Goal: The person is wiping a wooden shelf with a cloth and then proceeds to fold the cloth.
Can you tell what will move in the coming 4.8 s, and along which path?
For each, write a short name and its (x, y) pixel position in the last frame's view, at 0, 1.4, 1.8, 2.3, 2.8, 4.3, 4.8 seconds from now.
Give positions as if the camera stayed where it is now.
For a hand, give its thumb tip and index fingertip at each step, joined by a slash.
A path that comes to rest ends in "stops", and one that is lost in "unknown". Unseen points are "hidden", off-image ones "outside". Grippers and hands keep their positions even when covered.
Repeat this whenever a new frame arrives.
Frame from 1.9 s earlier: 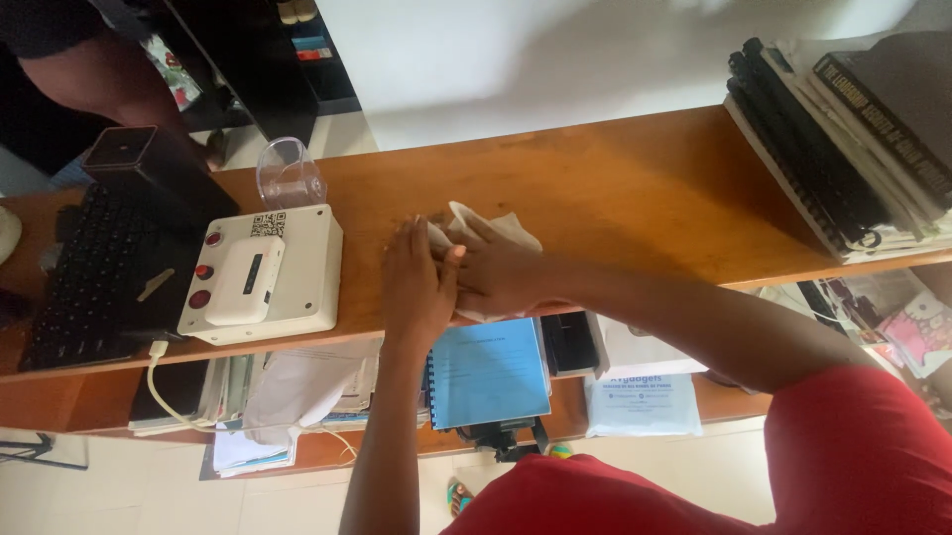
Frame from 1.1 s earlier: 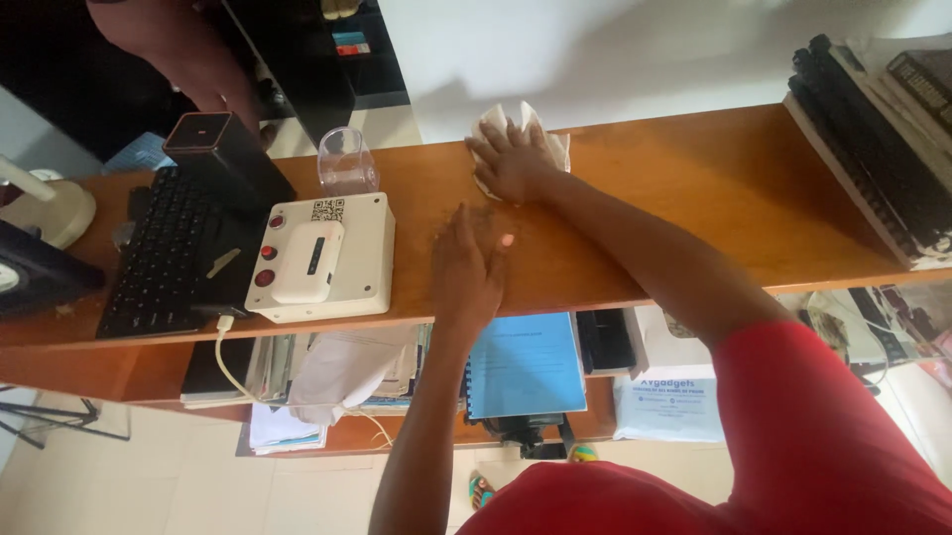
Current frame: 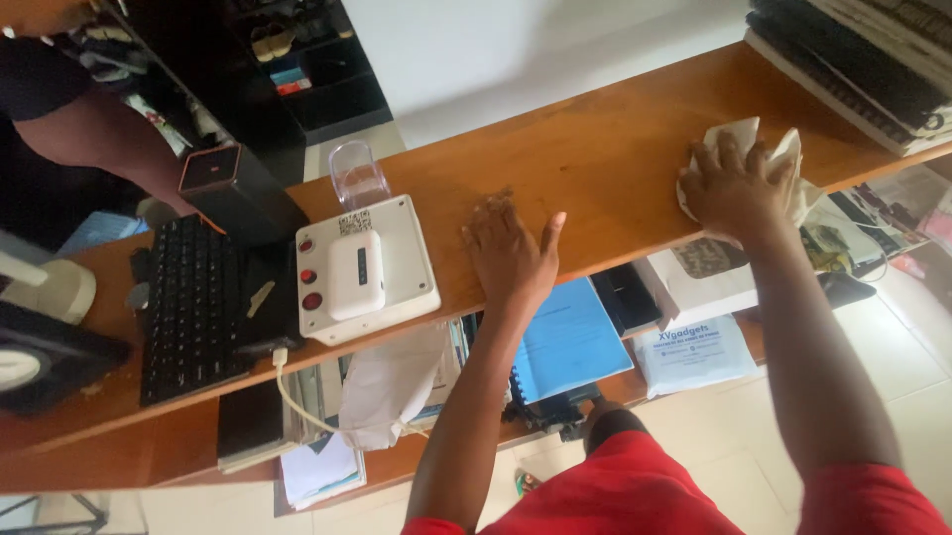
white cloth: (744, 175) (540, 197) (513, 186) (489, 145) (494, 200) (498, 219) (545, 240)
left hand: (559, 217)/(499, 196) (545, 206)/(492, 192) (524, 207)/(507, 205) (512, 225)/(475, 209) (507, 221)/(472, 211) (514, 222)/(469, 202) (509, 224)/(484, 211)
right hand: (682, 179)/(697, 142) (531, 258)/(487, 218) (505, 237)/(469, 212) (461, 187)/(438, 158) (487, 254)/(448, 224) (475, 276)/(447, 237) (519, 299)/(495, 257)

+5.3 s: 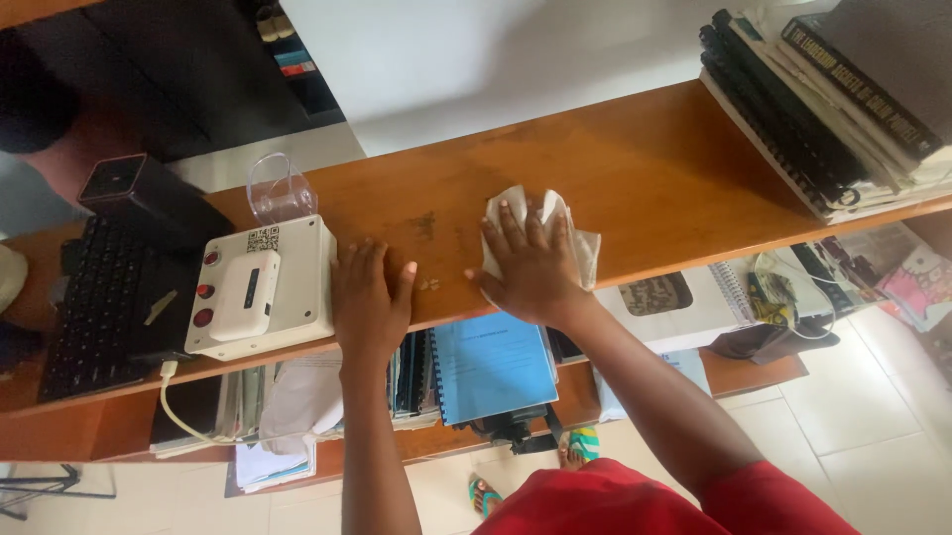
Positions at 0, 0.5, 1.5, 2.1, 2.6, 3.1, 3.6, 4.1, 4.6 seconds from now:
white cloth: (538, 242) (475, 250) (638, 206) (570, 221) (675, 201) (602, 227) (589, 249) (583, 245) (543, 216)
left hand: (410, 263)/(381, 242) (406, 263)/(381, 245) (534, 225)/(499, 193) (512, 232)/(493, 198) (521, 233)/(494, 200) (572, 218)/(575, 196) (588, 247)/(579, 206) (571, 243)/(568, 232) (472, 194)/(479, 184)
right hand: (474, 276)/(489, 218) (431, 290)/(427, 234) (568, 228)/(585, 178) (529, 241)/(519, 203) (623, 214)/(629, 171) (622, 192)/(614, 177) (598, 244)/(600, 201) (615, 224)/(614, 203) (603, 186)/(605, 181)

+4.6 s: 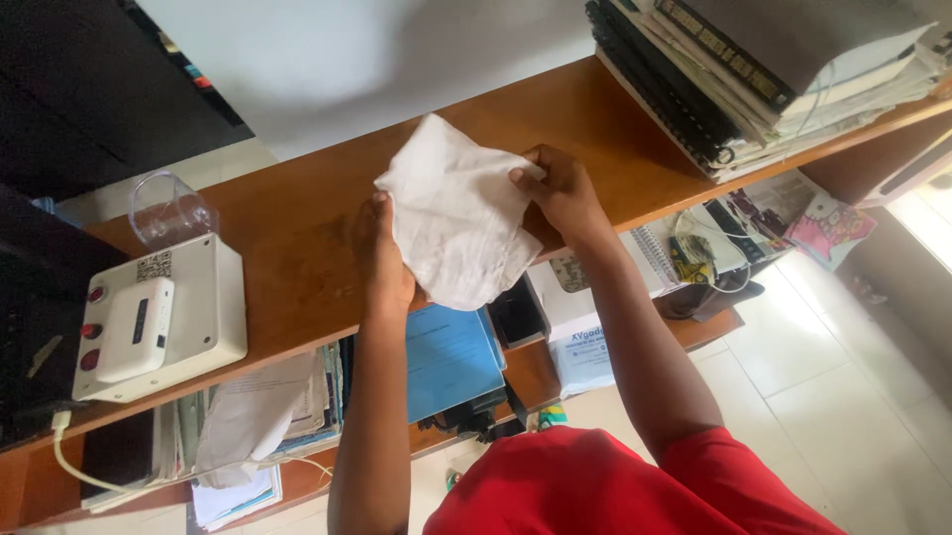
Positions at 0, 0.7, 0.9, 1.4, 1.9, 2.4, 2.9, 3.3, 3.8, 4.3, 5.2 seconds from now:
white cloth: (458, 211) (460, 185) (466, 185) (457, 254) (465, 280) (390, 265) (380, 277) (379, 266) (356, 214) (385, 224) (410, 223)
left hand: (382, 197)/(393, 185) (370, 226)/(350, 230) (367, 244)/(361, 209) (517, 274)/(439, 213) (395, 256)/(385, 204) (238, 248)/(256, 246) (159, 237)/(186, 254) (158, 222)/(168, 270) (116, 234)/(142, 235) (183, 224)/(217, 245) (375, 291)/(373, 275)
right hand: (511, 174)/(515, 170) (526, 121)/(548, 109) (543, 113)/(566, 105) (490, 167)/(510, 162) (484, 200)/(494, 183) (483, 221)/(483, 194) (519, 236)/(519, 228) (528, 235)/(522, 212) (536, 134)/(539, 136) (561, 122)/(582, 93) (522, 241)/(511, 232)

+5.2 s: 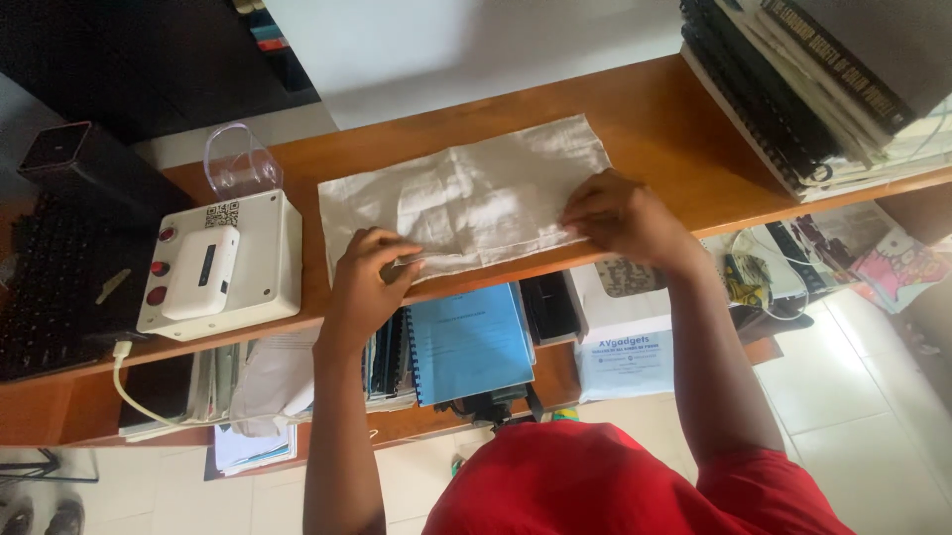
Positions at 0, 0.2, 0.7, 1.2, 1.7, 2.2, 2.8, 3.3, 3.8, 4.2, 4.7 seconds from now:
white cloth: (464, 201) (473, 208) (483, 228) (481, 226) (476, 231) (485, 227) (489, 225) (512, 211) (470, 226) (461, 229) (461, 223)
left hand: (420, 264)/(420, 248) (389, 259)/(398, 245) (385, 303)/(385, 296) (454, 203)/(434, 172) (377, 220)/(350, 195) (430, 227)/(423, 195) (466, 165)/(441, 178) (433, 141)/(427, 112) (385, 105)/(374, 99) (393, 161)/(370, 151) (382, 249)/(364, 225)
right hand: (574, 233)/(565, 222) (588, 211)/(581, 202) (603, 251)/(604, 240) (468, 206)/(473, 163) (577, 184)/(614, 139) (604, 161)/(619, 151) (506, 258)/(510, 256) (609, 165)/(609, 163) (586, 136)/(570, 117) (563, 172)/(573, 149) (509, 280)/(504, 271)

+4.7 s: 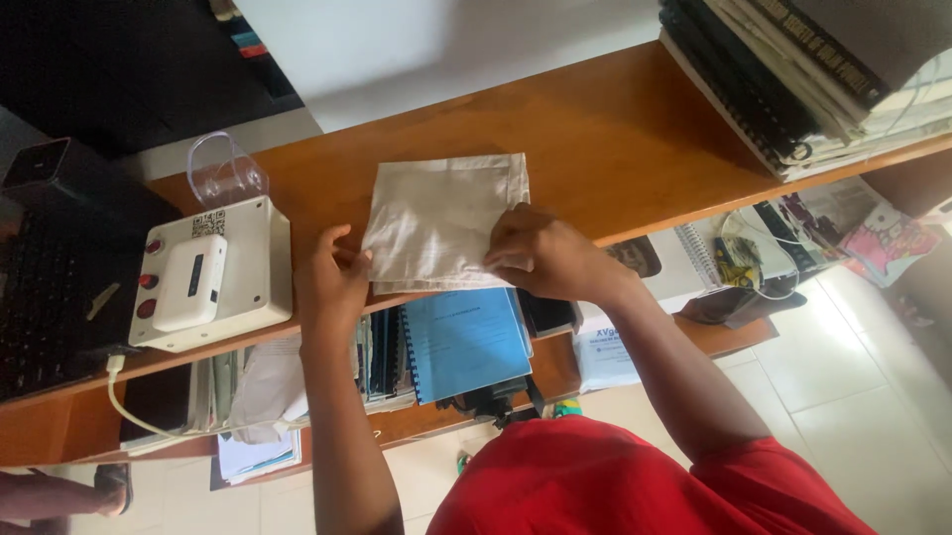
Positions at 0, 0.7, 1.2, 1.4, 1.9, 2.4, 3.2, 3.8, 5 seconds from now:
white cloth: (446, 223) (440, 222) (454, 225) (450, 227) (460, 219) (457, 232) (507, 201) (411, 240) (571, 195)
left hand: (368, 253)/(349, 230) (353, 216)/(324, 186) (406, 277)/(391, 244) (415, 284)/(391, 251) (426, 216)/(419, 196) (443, 220)/(424, 187) (500, 199)/(474, 161) (399, 241)/(371, 204) (573, 188)/(547, 152)
right hand: (495, 278)/(490, 268) (452, 275)/(436, 243) (508, 279)/(489, 266) (501, 311)/(480, 264) (425, 233)/(422, 200) (427, 227)/(433, 173) (505, 200)/(504, 163) (400, 238)/(397, 199) (572, 189)/(576, 153)

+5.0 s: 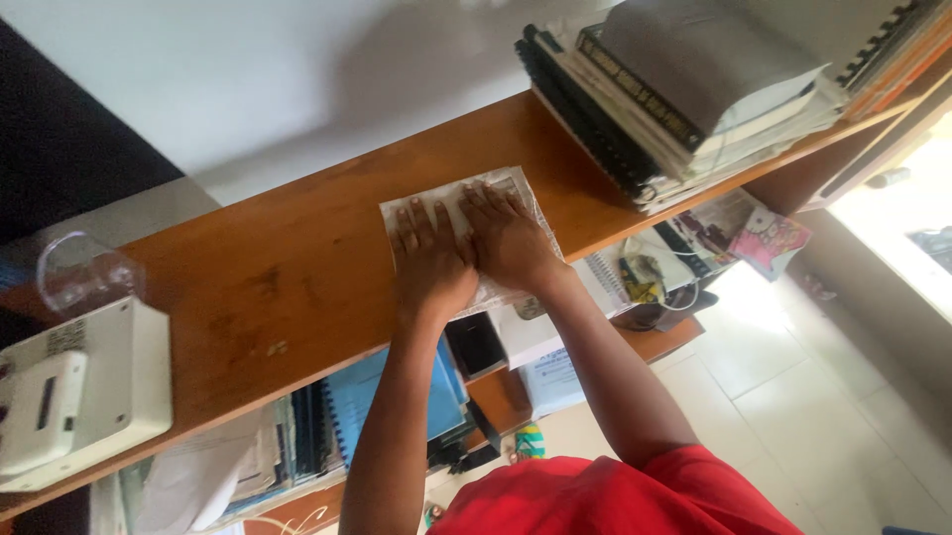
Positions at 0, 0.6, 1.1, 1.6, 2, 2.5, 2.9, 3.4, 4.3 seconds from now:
white cloth: (472, 241) (546, 222) (503, 248) (395, 279) (320, 312) (301, 320) (305, 317) (408, 271) (468, 258)
left hand: (466, 237)/(436, 204) (537, 219)/(513, 183) (492, 244)/(469, 207) (378, 282)/(352, 247) (302, 311)/(273, 283) (281, 325)/(250, 288) (292, 317)/(263, 285) (396, 270)/(363, 240) (457, 257)/(431, 221)
right hand: (466, 238)/(466, 201) (547, 217)/(552, 176) (499, 241)/(502, 199) (386, 277)/(385, 231) (308, 309)/(305, 260) (283, 320)/(281, 273) (291, 313)/(292, 267) (397, 270)/(396, 225) (461, 252)/(464, 210)

